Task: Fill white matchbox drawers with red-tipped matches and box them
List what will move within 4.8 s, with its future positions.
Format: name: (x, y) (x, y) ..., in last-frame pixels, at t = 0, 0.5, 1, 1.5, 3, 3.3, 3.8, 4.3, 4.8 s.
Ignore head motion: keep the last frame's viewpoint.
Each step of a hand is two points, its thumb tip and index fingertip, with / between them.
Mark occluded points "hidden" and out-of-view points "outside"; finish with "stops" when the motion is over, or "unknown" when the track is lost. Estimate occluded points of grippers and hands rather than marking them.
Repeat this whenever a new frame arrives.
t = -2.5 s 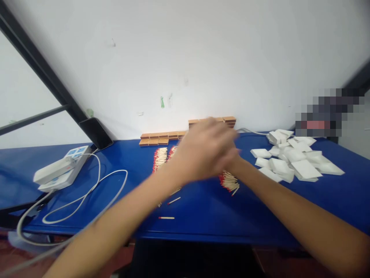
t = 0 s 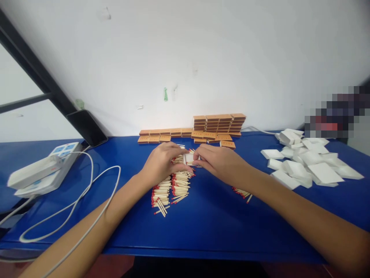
white matchbox drawer: (190, 158) (184, 150) (189, 156) (187, 153) (185, 150) (184, 151) (183, 151) (190, 159) (185, 152)
red-tipped match: (201, 167) (201, 167) (198, 153) hidden hidden hidden hidden hidden hidden
red-tipped match: hidden (203, 162) (200, 153) hidden hidden hidden hidden hidden hidden
left hand: (194, 167)/(191, 154) (188, 158)/(182, 146) (192, 168)/(186, 151) (189, 161)/(184, 148) (186, 156)/(181, 147) (187, 157)/(182, 147) (185, 156)/(181, 148) (196, 174)/(192, 155) (187, 157)/(182, 148)
right hand: (195, 159)/(197, 161) (206, 165)/(210, 164) (205, 153)/(208, 157) (191, 180)/(195, 184) (189, 186)/(192, 190) (189, 195)/(192, 201) (194, 182)/(199, 186) (197, 159)/(199, 161) (188, 201)/(191, 202)

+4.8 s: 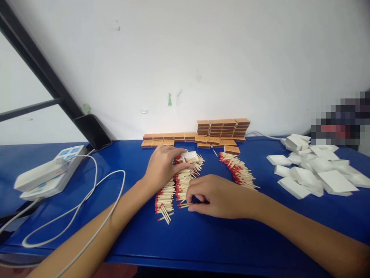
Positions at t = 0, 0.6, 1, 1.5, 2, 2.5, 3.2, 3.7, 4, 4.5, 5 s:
white matchbox drawer: (190, 157) (193, 162) (191, 156) (189, 156) (190, 157) (189, 158) (194, 165) (189, 156) (190, 158) stops
red-tipped match: (185, 206) (196, 162) hidden hidden hidden hidden hidden hidden hidden hidden hidden
left hand: (191, 162)/(186, 152) (196, 173)/(191, 157) (193, 165)/(188, 153) (190, 161)/(186, 152) (193, 165)/(187, 152) (191, 162)/(187, 153) (199, 175)/(195, 159) (191, 161)/(186, 152) (194, 167)/(187, 153) (196, 171)/(190, 157) (192, 164)/(188, 154)
right hand: (192, 207)/(196, 208) (202, 162)/(205, 165) (195, 174)/(197, 177) (189, 199)/(193, 203) (189, 199)/(193, 202) (193, 194)/(197, 198) (197, 163)/(199, 165) (195, 202)/(198, 207) (194, 201)/(197, 205) (202, 160)/(204, 163) (197, 182)/(201, 184)

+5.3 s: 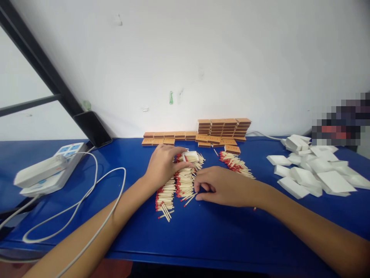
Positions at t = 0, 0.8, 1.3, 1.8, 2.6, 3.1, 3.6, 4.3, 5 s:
white matchbox drawer: (191, 156) (192, 158) (196, 162) (191, 156) (192, 157) (191, 159) (195, 161) (191, 156) (192, 155)
red-tipped match: (190, 200) (189, 205) (198, 160) hidden hidden hidden hidden hidden hidden
red-tipped match: hidden hidden (193, 210) (193, 210) (193, 210) (193, 210) (193, 210) (193, 210) (184, 202)
left hand: (192, 160)/(187, 152) (193, 162)/(188, 153) (198, 168)/(194, 158) (192, 160)/(188, 152) (193, 162)/(189, 153) (192, 162)/(189, 154) (197, 168)/(193, 156) (193, 160)/(188, 151) (194, 159)/(189, 152)
right hand: (198, 196)/(202, 197) (198, 200)/(201, 204) (204, 159)/(205, 162) (196, 193)/(199, 196) (197, 198)/(201, 203) (196, 194)/(200, 199) (205, 159)/(206, 161) (198, 185)/(199, 188) (192, 199)/(192, 199)

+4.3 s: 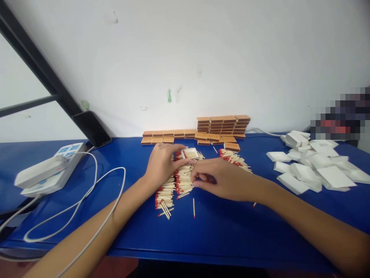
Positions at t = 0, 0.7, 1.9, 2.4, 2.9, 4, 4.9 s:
red-tipped match: (194, 208) (184, 199) hidden hidden hidden hidden hidden
left hand: (192, 158)/(187, 149) (193, 157)/(188, 150) (193, 159)/(187, 150) (199, 166)/(194, 156) (192, 157)/(186, 149) (191, 158)/(187, 151) (198, 166)/(194, 155)
right hand: (197, 182)/(199, 185) (192, 197)/(192, 197) (193, 187)/(196, 193) (201, 158)/(200, 160) (193, 191)/(197, 195) (192, 200)/(195, 202) (200, 159)/(201, 160)

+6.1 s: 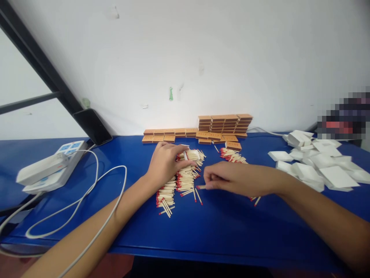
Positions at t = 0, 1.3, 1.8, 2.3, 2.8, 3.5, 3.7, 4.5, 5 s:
white matchbox drawer: (193, 155) (193, 156) (193, 156) (193, 157) (195, 159) (191, 154) (192, 154) (192, 154) (197, 162)
red-tipped match: (199, 197) (199, 197) (199, 197) (198, 198) (197, 194) (197, 194) (196, 196) (190, 197) (199, 159)
left hand: (194, 159)/(189, 152) (195, 159)/(190, 151) (196, 160)/(190, 152) (196, 161)/(190, 153) (198, 165)/(193, 156) (194, 157)/(189, 150) (196, 158)/(189, 150) (197, 160)/(189, 152) (202, 173)/(197, 158)
right hand: (206, 185)/(213, 191) (203, 190)/(197, 193) (205, 191)/(208, 196) (203, 195)/(205, 197) (203, 164)/(206, 168) (201, 189)/(205, 190) (203, 192)/(208, 195) (200, 192)/(202, 197) (204, 159)/(206, 162)

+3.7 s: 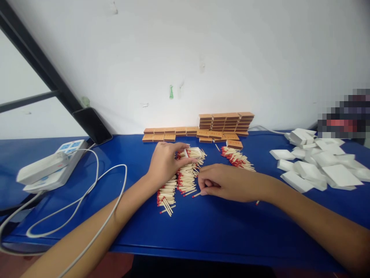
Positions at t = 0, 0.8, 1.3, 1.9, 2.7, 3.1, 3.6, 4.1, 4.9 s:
white matchbox drawer: (193, 152) (193, 152) (198, 160) (198, 159) (198, 157) (189, 146) (189, 148) (194, 154) (196, 154)
red-tipped match: (197, 195) (191, 195) (200, 157) hidden hidden hidden hidden hidden hidden
left hand: (196, 156)/(190, 148) (197, 158)/(190, 150) (203, 171)/(198, 156) (202, 166)/(199, 157) (203, 163)/(197, 153) (191, 149)/(185, 143) (192, 152)/(186, 146) (196, 157)/(191, 151) (198, 159)/(193, 150)
right hand: (204, 190)/(209, 194) (200, 190)/(203, 195) (205, 157)/(207, 160) (202, 161)/(208, 165) (204, 153)/(205, 157) (201, 154)/(205, 154) (211, 155)/(212, 158) (209, 148)/(211, 153) (207, 151)/(208, 154)

